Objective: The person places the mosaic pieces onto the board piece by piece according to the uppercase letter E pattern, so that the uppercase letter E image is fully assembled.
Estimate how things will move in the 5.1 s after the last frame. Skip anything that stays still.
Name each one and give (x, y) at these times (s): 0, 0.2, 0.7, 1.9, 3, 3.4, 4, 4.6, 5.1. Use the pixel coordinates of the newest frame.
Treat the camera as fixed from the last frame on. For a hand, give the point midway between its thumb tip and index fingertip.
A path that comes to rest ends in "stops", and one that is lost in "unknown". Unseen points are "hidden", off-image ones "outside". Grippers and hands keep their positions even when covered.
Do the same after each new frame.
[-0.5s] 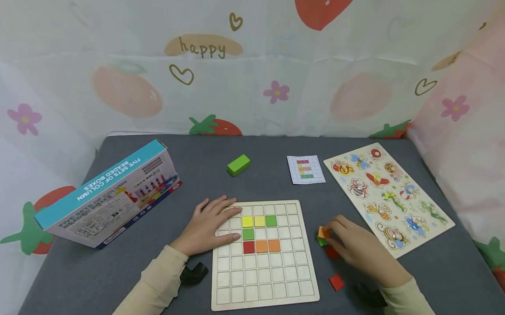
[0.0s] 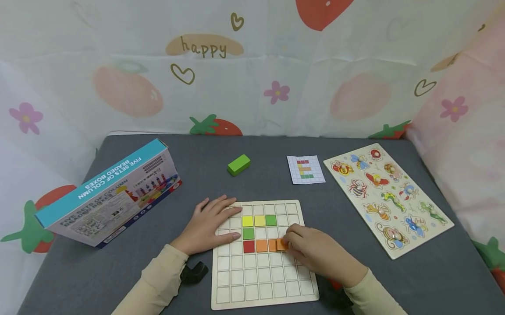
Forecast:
orange square mosaic tile: (282, 245) (269, 250) (254, 262) (249, 261) stops
green square mosaic tile: (323, 239) (323, 239) (323, 239) (323, 239) (323, 238) (323, 238) (320, 233) (288, 243) (260, 270)
right hand: (280, 243) (268, 248) (253, 257) (250, 258) (317, 237) (313, 235) (312, 232) (285, 244) (258, 266)

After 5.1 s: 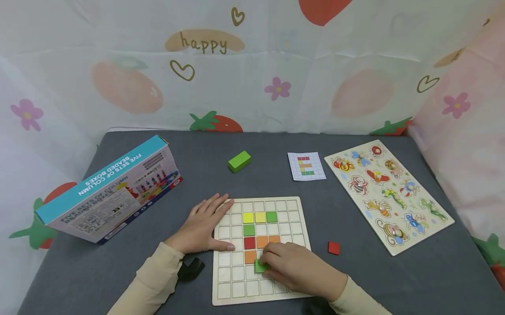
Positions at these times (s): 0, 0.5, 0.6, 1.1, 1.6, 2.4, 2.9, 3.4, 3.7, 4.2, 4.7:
green square mosaic tile: (260, 266) (252, 273) stops
red square mosaic tile: (337, 277) (337, 277) (337, 277) (337, 277) (337, 277) (337, 277) (338, 278) (329, 265) (329, 265) (323, 258) (294, 257)
right hand: (259, 263) (251, 269) (250, 269) (249, 269) (254, 266) (307, 260) (323, 269) (319, 261) (318, 260) (313, 255) (290, 258)

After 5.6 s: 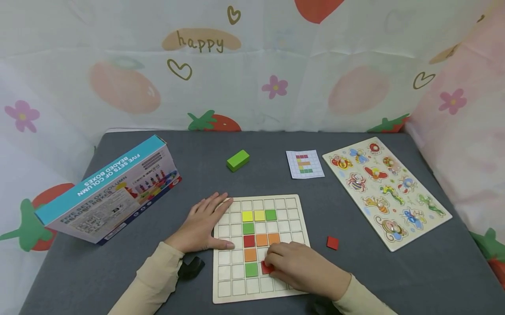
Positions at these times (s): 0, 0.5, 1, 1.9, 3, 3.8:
red square mosaic tile: (332, 243) (332, 243) (332, 243) hidden (326, 236) (284, 267)
right hand: (264, 264) (261, 266) (260, 266) (298, 237) (315, 233) (280, 263)

